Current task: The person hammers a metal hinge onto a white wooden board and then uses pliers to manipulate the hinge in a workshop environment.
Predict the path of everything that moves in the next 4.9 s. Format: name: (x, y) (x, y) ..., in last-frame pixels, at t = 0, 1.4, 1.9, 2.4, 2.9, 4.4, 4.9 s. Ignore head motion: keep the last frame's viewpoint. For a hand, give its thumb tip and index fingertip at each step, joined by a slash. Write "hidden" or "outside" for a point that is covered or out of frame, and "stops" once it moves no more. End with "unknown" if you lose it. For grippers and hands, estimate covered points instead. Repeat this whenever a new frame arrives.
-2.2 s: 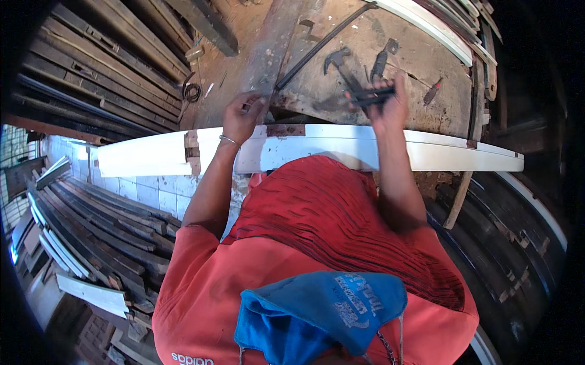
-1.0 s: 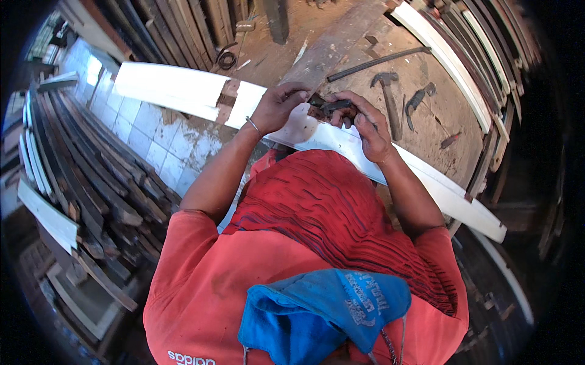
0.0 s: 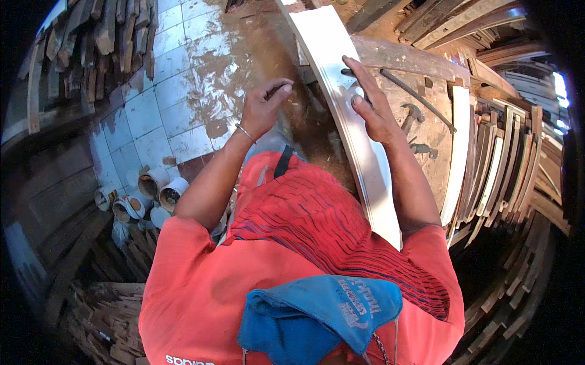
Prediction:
black-handled pincer pliers: (349, 75) (419, 183) stops
wooden-handled claw hammer: (409, 122) (409, 122) (409, 122) (410, 120) (402, 129) (395, 136) (417, 137)
thin metal punch: hidden (351, 74) (359, 31) (370, 49) (380, 50) (385, 92) (385, 88)
left hand: (288, 88)/(289, 86) (352, 80)/(350, 75) (371, 41)/(371, 38) (384, 52)/(383, 54) (383, 55)/(393, 49) (378, 91)/(382, 94) (378, 89)/(379, 88)
right hand: (354, 98)/(349, 64) (412, 208)/(410, 189) (400, 151)/(401, 154) (411, 110)/(410, 115) (399, 132)/(397, 137) (392, 144)/(385, 149) (412, 145)/(402, 148)

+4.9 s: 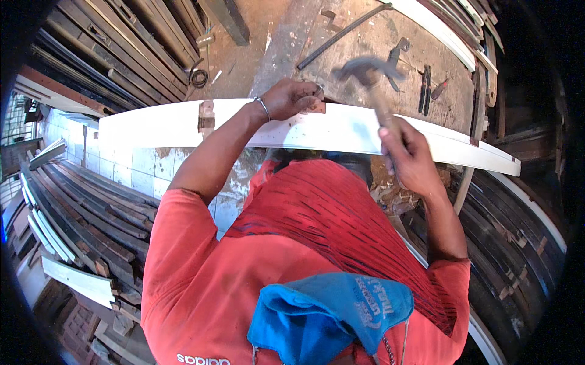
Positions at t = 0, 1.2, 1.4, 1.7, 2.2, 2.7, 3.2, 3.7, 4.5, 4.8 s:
wooden-handled claw hammer: (379, 102) (404, 105) (403, 113) (395, 112) (398, 113) (389, 113) (337, 91) (337, 82) (389, 102) (399, 125)
thin metal punch: (318, 90) (277, 89) (264, 91) (315, 84) (268, 86) (277, 91) (298, 89) (299, 88) (308, 79) (295, 91)
left hand: (316, 100)/(315, 96) (291, 92)/(292, 104) (279, 88)/(287, 103) (317, 96)/(317, 97) (271, 84)/(272, 75) (288, 99)/(289, 96) (301, 99)/(301, 94) (300, 97)/(300, 92) (319, 80)/(315, 75) (286, 101)/(281, 99)
right hand: (381, 132)/(379, 132) (397, 119)/(389, 123) (397, 129)/(390, 135) (388, 127)/(383, 136) (390, 124)/(386, 133) (381, 130)/(375, 133) (349, 120)/(354, 96) (357, 107)/(363, 103) (386, 123)/(394, 121) (392, 141)/(400, 127)

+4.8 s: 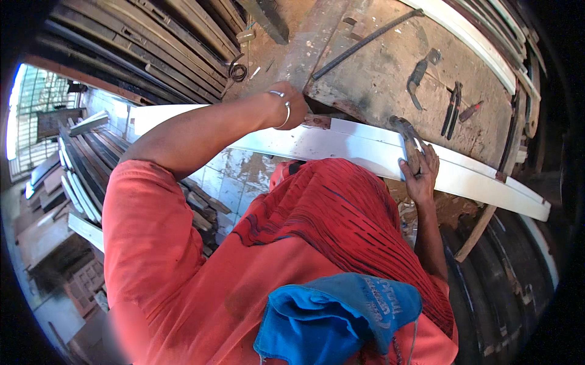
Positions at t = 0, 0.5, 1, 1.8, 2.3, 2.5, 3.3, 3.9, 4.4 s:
black-handled pincer pliers: (452, 109) (452, 109) (452, 109) (452, 109) (452, 109) (455, 102) (442, 89) (423, 86) (408, 112)
wooden-handled claw hammer: (409, 148) (409, 149) (409, 150) (400, 106) (377, 88) stops
thin metal punch: (297, 106) (290, 117) (281, 119) (292, 131) (290, 114) (291, 100) (282, 100) (275, 99) (282, 107)
left hand: (289, 114)/(287, 111) (284, 123)/(270, 119) (278, 121)/(265, 117) (288, 137)/(276, 144) (287, 115)/(275, 115) (288, 105)/(275, 111) (317, 113)/(305, 114) (267, 106)/(273, 96) (270, 111)/(286, 103)
right hand: (402, 163)/(414, 148) (400, 165)/(409, 149) (401, 164)/(410, 149) (404, 128)/(411, 112) (424, 98)/(438, 87) (445, 117)/(458, 110) (447, 115)/(446, 109) (438, 116)/(441, 101) (439, 100)/(439, 93)

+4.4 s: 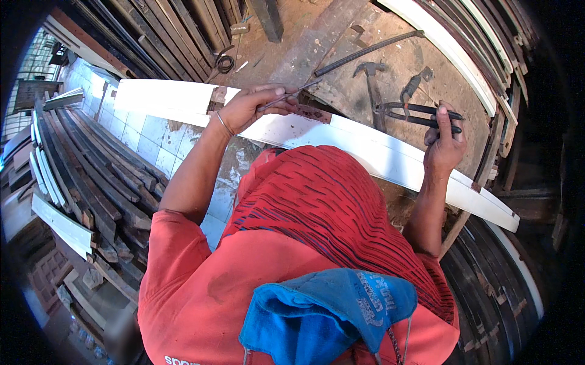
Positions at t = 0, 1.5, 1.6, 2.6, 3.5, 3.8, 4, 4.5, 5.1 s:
black-handled pincer pliers: (416, 114) (420, 106) (423, 104) (422, 113) (422, 113) (422, 113) (422, 113) (410, 106) (426, 82)
wooden-handled claw hammer: (374, 91) (374, 91) (374, 91) (397, 88) (394, 116) (400, 113) (403, 110) (385, 92) (385, 92)
thin metal punch: (291, 94) (319, 88) (318, 87) (311, 88) (318, 102) (301, 94) (289, 93) (304, 114) (262, 71)
left hand: (280, 95)/(294, 91) (321, 100)/(320, 100) (320, 99)/(319, 99) (315, 99)/(321, 90) (322, 111)/(327, 107) (306, 106)/(309, 101) (296, 98)/(297, 99) (310, 111)/(310, 104) (273, 73)/(270, 64)
right hand: (442, 108)/(440, 103) (462, 117)/(447, 109) (461, 121)/(444, 111) (388, 104)/(388, 107) (387, 144)/(380, 151) (400, 133)/(392, 144) (404, 128)/(410, 122) (415, 125)/(423, 110) (451, 88)/(448, 86)

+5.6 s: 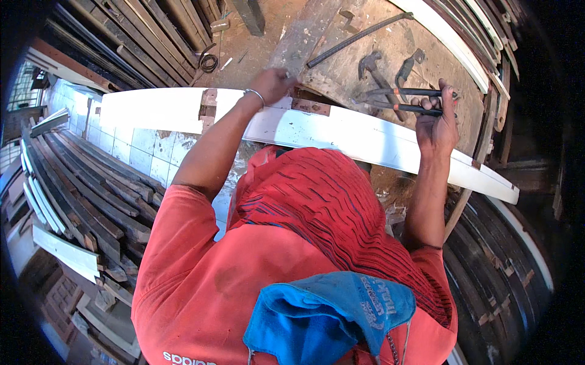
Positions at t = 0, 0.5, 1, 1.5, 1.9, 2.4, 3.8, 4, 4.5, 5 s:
black-handled pincer pliers: (402, 99) (335, 78) (321, 71) (321, 68) (314, 71) (322, 70) (355, 94) (374, 107) (325, 93) (299, 122)
thin metal punch: (287, 76) hidden hidden hidden (299, 89) (303, 95) (273, 64) (277, 73) (298, 91) (289, 112)
left hand: (299, 84)/(287, 83) (319, 100)/(319, 82) (309, 98)/(305, 82) (309, 100)/(307, 85) (305, 99)/(300, 82) (305, 101)/(303, 90) (285, 70)/(274, 63) (289, 77)/(278, 71) (312, 97)/(316, 89) (300, 115)/(301, 104)
right hand: (451, 90)/(438, 81) (374, 37)/(345, 34) (345, 29)/(317, 31) (336, 30)/(317, 46) (326, 29)/(309, 40) (339, 34)/(314, 45) (384, 84)/(355, 101) (439, 98)/(406, 95) (347, 79)/(345, 91) (320, 120)/(324, 119)

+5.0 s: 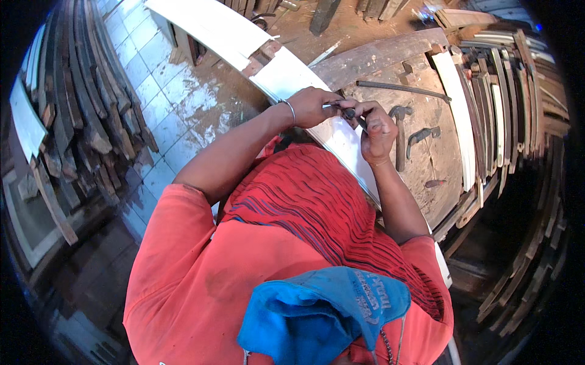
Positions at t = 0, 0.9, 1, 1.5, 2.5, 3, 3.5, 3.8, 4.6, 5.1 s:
black-handled pincer pliers: (355, 116) (344, 127) (345, 139) (344, 135) (379, 119) (373, 116) (379, 89) (385, 100) (377, 107) (359, 109)
thin metal punch: (329, 106) (328, 104) (321, 112) (288, 133) hidden hidden hidden hidden (293, 65) (278, 83)
left hand: (338, 114)/(343, 106) (335, 113)/(335, 102) (333, 119)/(333, 107) (302, 138)/(302, 130) (354, 135)/(365, 119) (359, 127)/(355, 116) (375, 114)/(367, 100) (368, 113)/(369, 96) (340, 91)/(340, 85) (338, 109)/(335, 104)
right hand: (375, 124)/(367, 128) (365, 134)/(350, 123) (344, 154)/(334, 122) (355, 138)/(340, 135) (373, 124)/(363, 130) (395, 113)/(384, 113) (403, 59)/(392, 76) (405, 77)/(389, 84) (397, 109)/(393, 86) (380, 122)/(355, 94)

